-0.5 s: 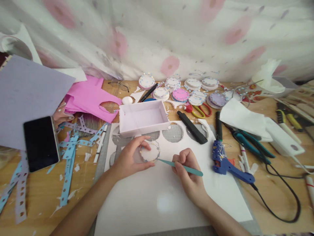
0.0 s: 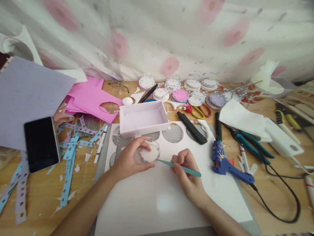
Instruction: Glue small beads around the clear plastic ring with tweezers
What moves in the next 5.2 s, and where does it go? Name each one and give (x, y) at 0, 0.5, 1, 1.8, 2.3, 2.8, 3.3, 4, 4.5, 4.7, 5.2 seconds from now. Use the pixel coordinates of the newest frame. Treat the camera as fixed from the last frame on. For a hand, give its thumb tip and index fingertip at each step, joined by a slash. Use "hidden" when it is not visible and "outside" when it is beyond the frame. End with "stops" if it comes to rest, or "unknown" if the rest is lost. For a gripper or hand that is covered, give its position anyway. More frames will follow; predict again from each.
clear plastic ring with beads: (150, 151) (150, 153) (149, 163) (148, 164) (149, 165) (149, 166) (148, 167) stops
teal tweezers: (180, 167) (190, 164) (183, 163) (173, 169) (173, 169) (174, 170) (178, 167) (196, 156) (200, 149) (170, 139) (150, 136)
pale pink rectangular bead box: (144, 119) (144, 119) (144, 119) (144, 119) (144, 119) (144, 119) (144, 119) (143, 118) (145, 126) stops
left hand: (154, 164)/(150, 140) (152, 164)/(150, 141) (150, 183)/(150, 145) (151, 175)/(149, 152) (154, 181)/(150, 153) (151, 183)/(149, 154) (142, 176)/(145, 152) (135, 150)/(134, 128) (142, 154)/(138, 141) stops
right hand: (176, 159)/(182, 166) (185, 158)/(194, 164) (179, 157)/(187, 162) (170, 163)/(174, 167) (169, 163)/(174, 167) (170, 163)/(177, 167) (173, 162)/(179, 163) (198, 150)/(193, 154) (189, 147)/(189, 144) (167, 139)/(172, 141) (150, 135)/(149, 139)

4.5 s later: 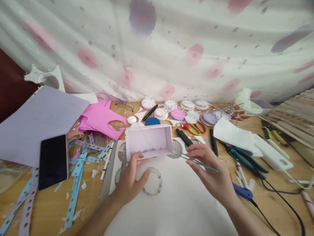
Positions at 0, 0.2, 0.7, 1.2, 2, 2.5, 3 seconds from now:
teal tweezers: (197, 162) (172, 154) (155, 152) (158, 153) (154, 152) (155, 154) (162, 151)
right hand: (188, 160)/(188, 159) (170, 154)/(173, 156) (154, 150)/(154, 154) (156, 150)/(158, 154) (153, 152)/(157, 153) (158, 154)/(157, 160) (158, 150)/(161, 154)

